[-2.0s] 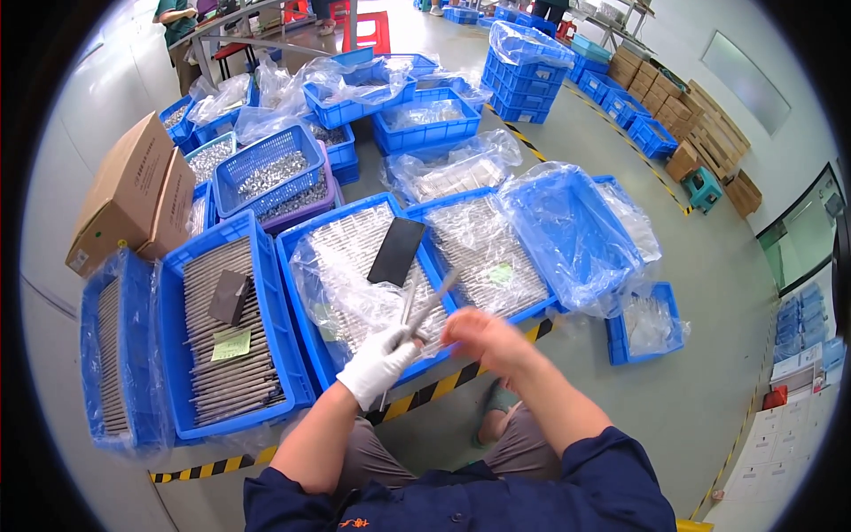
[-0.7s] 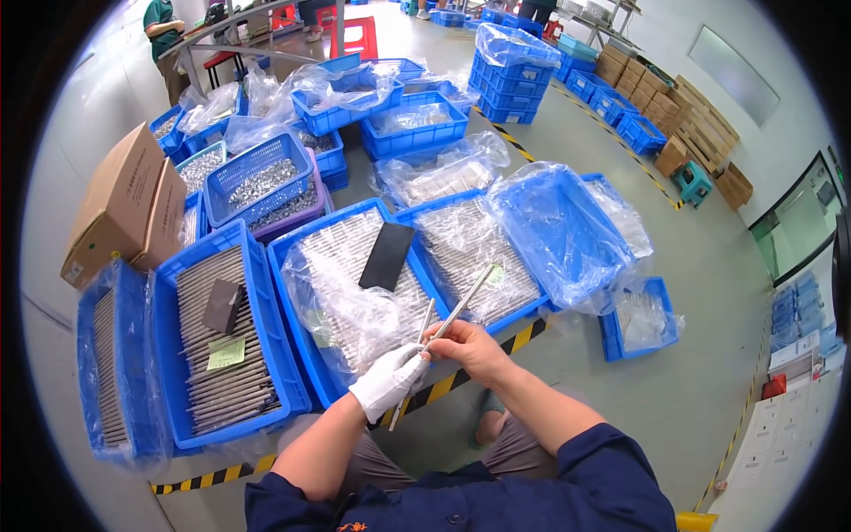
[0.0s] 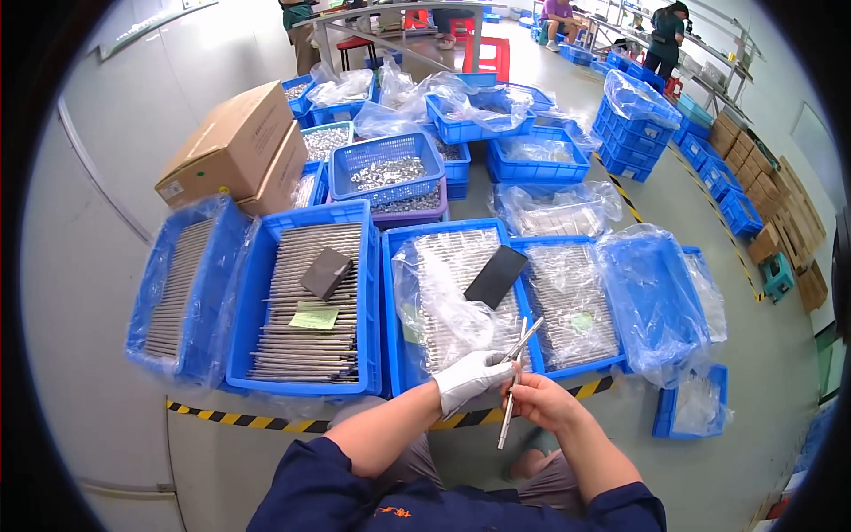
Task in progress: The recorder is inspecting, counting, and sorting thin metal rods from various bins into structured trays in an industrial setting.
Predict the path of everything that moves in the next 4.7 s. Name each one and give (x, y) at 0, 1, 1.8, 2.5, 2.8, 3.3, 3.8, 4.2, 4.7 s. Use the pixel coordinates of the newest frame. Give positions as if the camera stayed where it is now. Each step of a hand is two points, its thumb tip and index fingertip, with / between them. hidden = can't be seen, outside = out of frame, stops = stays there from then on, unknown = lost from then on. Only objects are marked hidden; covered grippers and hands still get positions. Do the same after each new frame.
bunch of thin metal rods: (516, 363) (478, 326) (509, 355) (512, 357) (512, 358) (508, 358) (504, 365) (500, 368) (516, 365)
left hand: (520, 364)/(522, 371) (483, 313)/(485, 307) (522, 367)/(529, 355) (523, 372)/(531, 363) (527, 375)/(536, 370) (524, 371)/(533, 372) (523, 373)/(532, 376) (524, 376)/(530, 381) (531, 383)/(536, 388)
right hand: (514, 389)/(504, 390) (538, 355)/(529, 360) (526, 355)/(510, 351) (519, 363)/(510, 356) (517, 367)/(505, 361) (514, 366)/(502, 363) (521, 361)/(504, 361) (517, 360)/(499, 361) (542, 346)/(532, 351)

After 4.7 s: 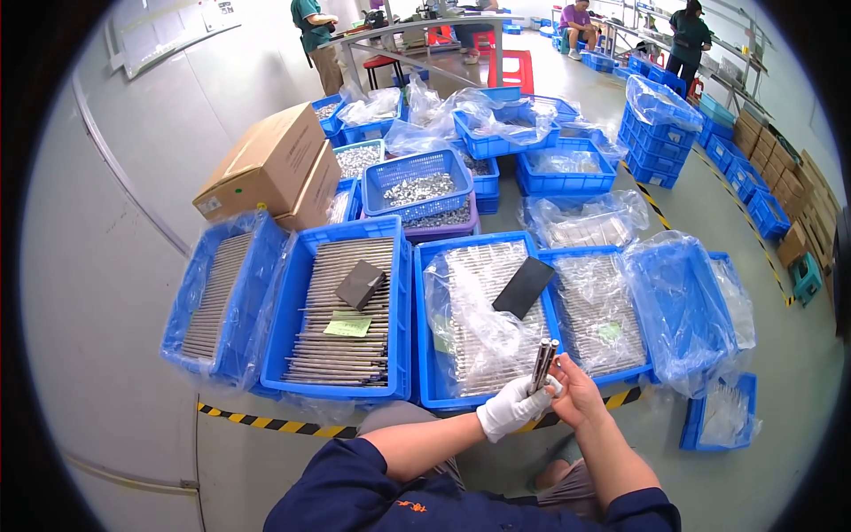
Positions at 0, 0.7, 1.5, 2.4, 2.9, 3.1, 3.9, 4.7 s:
bunch of thin metal rods: (540, 372) (552, 376) (544, 358) (536, 356) (306, 303) (193, 291) (223, 297) hidden
left hand: (552, 389)/(559, 395) (556, 394)/(566, 385) (550, 374)/(552, 381) (543, 367)/(543, 379) (311, 323)/(314, 307) (193, 302)/(189, 294) (212, 296)/(218, 293) (221, 309)/(223, 305)
right hand: (566, 355)/(557, 360) (568, 354)/(555, 357) (610, 339)/(599, 341) (585, 345)/(584, 332) (646, 346)/(644, 337) (680, 379)/(680, 372) (674, 408)/(674, 402) (677, 398)/(677, 391)

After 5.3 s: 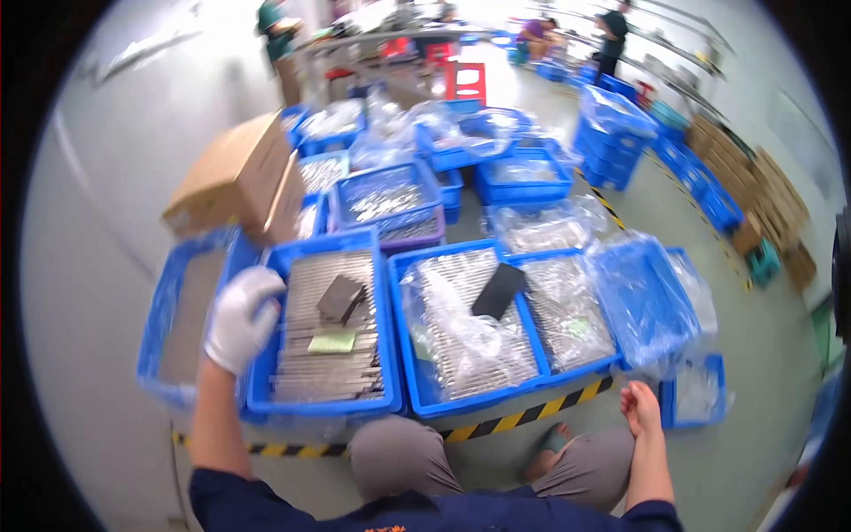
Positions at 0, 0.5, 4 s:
left hand: (269, 303)/(278, 289) (522, 416)/(528, 412) (519, 409)/(522, 406)

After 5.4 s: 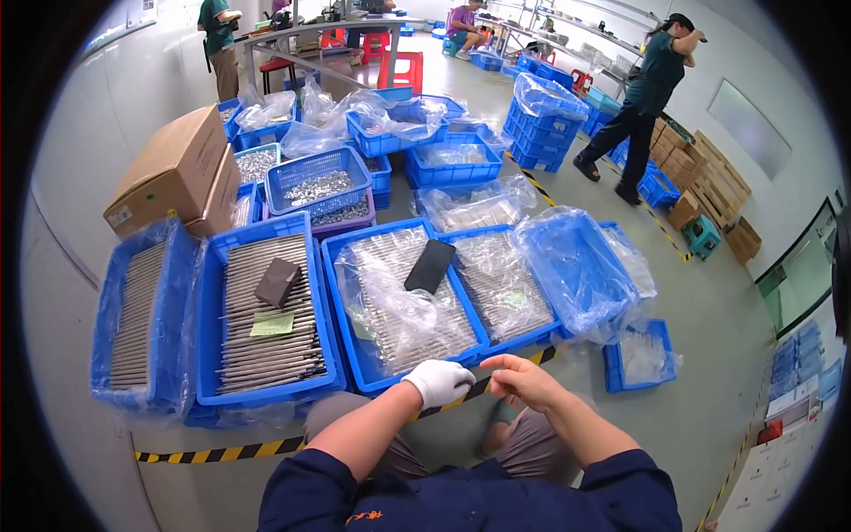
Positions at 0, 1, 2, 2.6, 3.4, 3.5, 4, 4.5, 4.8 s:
left hand: (467, 388)/(470, 382) (464, 388)/(467, 383) (468, 392)/(472, 388) (474, 403)/(476, 399) stops
right hand: (493, 373)/(482, 366) (672, 475)/(667, 479) (592, 437)/(580, 437) (556, 332)/(549, 329) (528, 340)/(532, 343) (541, 357)/(544, 360) (536, 316)/(545, 308) (494, 374)/(486, 369) (492, 381)/(479, 368)

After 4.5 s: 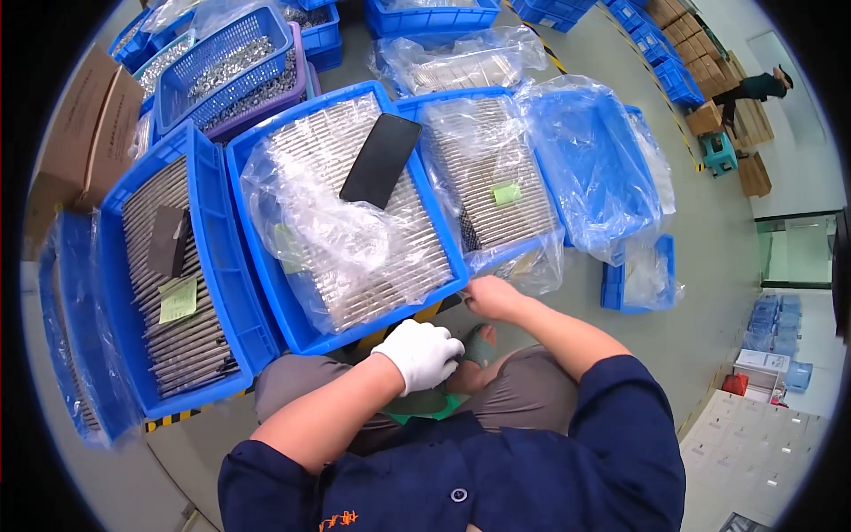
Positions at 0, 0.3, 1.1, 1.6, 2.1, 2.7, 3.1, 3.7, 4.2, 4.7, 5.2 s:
clear plastic liner bag: (488, 180) (488, 182) (485, 180) (491, 176) (505, 180) (499, 180) (490, 181) (481, 179) (502, 184) (485, 183) (481, 184)
left hand: (449, 363)/(452, 354) (447, 361)/(451, 349) (441, 352)/(442, 342) (451, 354)/(456, 341) (525, 249)/(524, 245) (509, 247)/(498, 244) (448, 244)/(439, 226) (450, 279)/(445, 259) (487, 201)/(481, 201) (461, 150)/(452, 134) (422, 114)/(397, 100)
right hand: (474, 297)/(465, 287) (471, 303)/(456, 283) (454, 303)/(447, 290) (491, 268)/(484, 264) (499, 248)/(497, 240) (517, 250)/(525, 227) (554, 239)/(572, 227) (515, 283)/(514, 271) (552, 207)/(547, 217) (501, 122)/(503, 103) (496, 94)/(496, 83)

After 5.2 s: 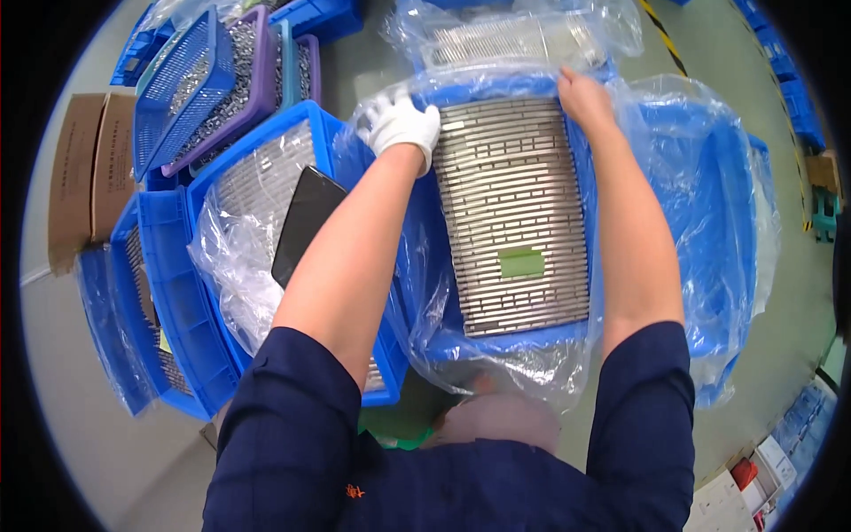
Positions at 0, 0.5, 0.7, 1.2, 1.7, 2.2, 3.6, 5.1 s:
clear plastic liner bag: (499, 226) (477, 237) (477, 237) (477, 237) (477, 237) (477, 237) (458, 243) (497, 243)
green paper note: (521, 262) (521, 262) (517, 264) (514, 279) (475, 320) (416, 261) (372, 350) (372, 350)
left hand: (427, 108)/(395, 86) (480, 242)/(480, 211) (459, 312)/(464, 278) (443, 355)/(443, 334) (437, 353)/(438, 335) (441, 354)/(440, 337) (449, 287)/(448, 274) (495, 308)/(479, 267)
right hand: (556, 76)/(559, 58) (521, 209)/(518, 180) (534, 269)/(533, 248) (540, 269)/(541, 270) (511, 302)/(517, 296) (439, 250)/(445, 243) (536, 355)/(533, 336) (535, 360)/(529, 350)

